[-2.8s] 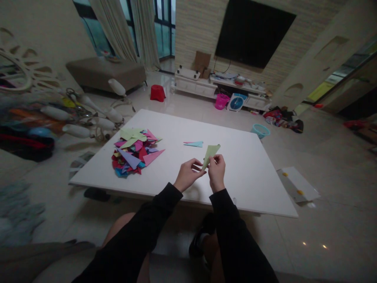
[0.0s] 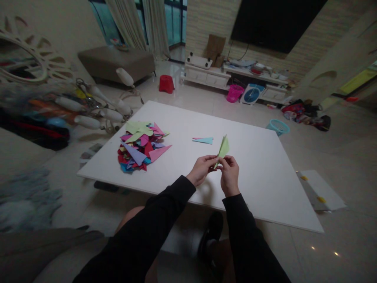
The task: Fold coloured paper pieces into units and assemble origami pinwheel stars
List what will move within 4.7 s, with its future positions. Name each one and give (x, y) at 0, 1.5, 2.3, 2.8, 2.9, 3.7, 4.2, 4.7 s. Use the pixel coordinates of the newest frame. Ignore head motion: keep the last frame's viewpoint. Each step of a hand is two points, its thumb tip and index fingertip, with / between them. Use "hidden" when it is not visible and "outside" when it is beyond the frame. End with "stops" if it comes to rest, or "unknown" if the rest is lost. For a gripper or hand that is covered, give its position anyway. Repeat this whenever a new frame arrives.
left hand: (221, 159)/(219, 159) (217, 158)/(212, 159) (220, 160)/(216, 158) (221, 161)/(217, 158) (221, 161)/(218, 157) (220, 160)/(214, 159) (222, 162)/(218, 160) (218, 171)/(216, 177)

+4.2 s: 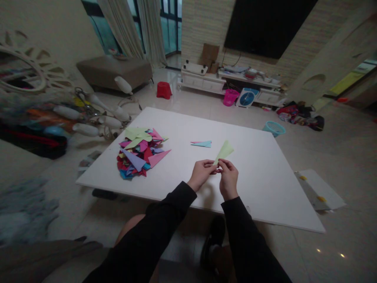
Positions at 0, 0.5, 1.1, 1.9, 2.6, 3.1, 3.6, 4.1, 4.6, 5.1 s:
light green folded paper: (224, 152) (221, 157) (213, 142) (195, 144) (201, 142) stops
lavender folded paper: (134, 160) (134, 160) (134, 160) (134, 160) (134, 160) (129, 158) (161, 159) (204, 159) (211, 162) (204, 188)
left hand: (220, 165)/(216, 163) (216, 174)/(215, 180) (196, 155)/(196, 161) (197, 151)/(197, 154) (188, 142)/(189, 152) (189, 144)/(187, 154) (190, 146)/(190, 156) (204, 152)/(203, 150) (212, 156)/(211, 154) (206, 166)/(209, 163)
right hand: (219, 162)/(219, 161) (219, 166)/(218, 163) (210, 144)/(209, 145) (195, 144)/(198, 145) (172, 146)/(173, 147) (130, 164)/(130, 162) unknown

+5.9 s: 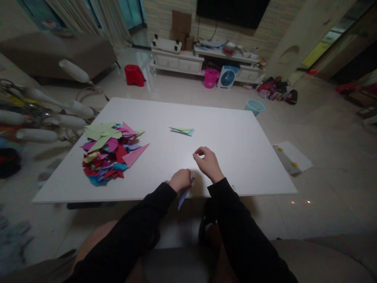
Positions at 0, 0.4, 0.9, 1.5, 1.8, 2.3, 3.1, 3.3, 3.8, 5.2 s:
lavender folded paper: (185, 193) (193, 163) (186, 158) (189, 148) (186, 146) (183, 142) (190, 144) (190, 144) (190, 140) (198, 138)
left hand: (190, 185)/(189, 180) (194, 158)/(190, 156) (189, 152)/(187, 155) (182, 144)/(179, 147) (193, 150)/(186, 152) (187, 144)/(184, 148) (188, 149)/(185, 143) (188, 148)/(185, 145) (189, 149)/(184, 145) (195, 154)/(193, 149)
right hand: (195, 154)/(195, 156) (193, 151)/(193, 154) (189, 154)/(188, 157) (191, 153)/(194, 154) (188, 152)/(191, 154) (186, 150)/(190, 150) (196, 147)/(199, 147) stops

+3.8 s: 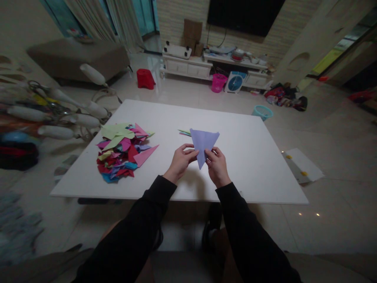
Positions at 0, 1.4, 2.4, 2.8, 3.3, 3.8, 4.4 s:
left hand: (201, 152)/(195, 148) (206, 158)/(204, 153) (205, 153)/(201, 151) (206, 155)/(203, 150) (205, 154)/(201, 149) (199, 151)/(194, 148) (200, 152)/(193, 150)

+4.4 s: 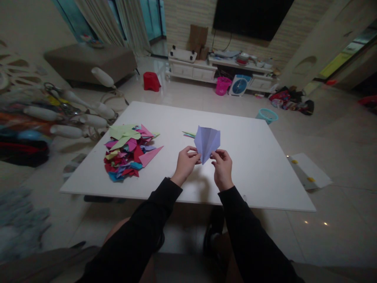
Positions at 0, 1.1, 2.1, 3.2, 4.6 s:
lavender folded paper: (207, 142) (212, 143) (213, 141) (196, 155) (189, 131)
left hand: (204, 154)/(198, 152) (210, 161)/(207, 155) (208, 155)/(203, 155) (188, 151)/(191, 149) (182, 146)/(182, 144)
right hand: (213, 152)/(215, 152) (208, 152)/(212, 153) (207, 152)/(210, 155) (191, 156)/(193, 155) (187, 132)/(187, 131)

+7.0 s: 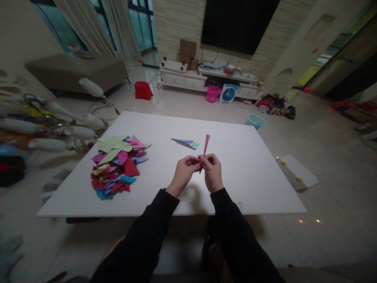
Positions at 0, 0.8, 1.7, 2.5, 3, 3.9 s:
pink folded paper: (206, 148) (202, 145) (196, 145) (195, 146) (198, 143) (195, 167)
left hand: (205, 163)/(200, 163) (201, 159)/(196, 159) (201, 161)/(196, 157) (199, 160)/(195, 157) (193, 156)/(187, 154) (195, 157)/(192, 155)

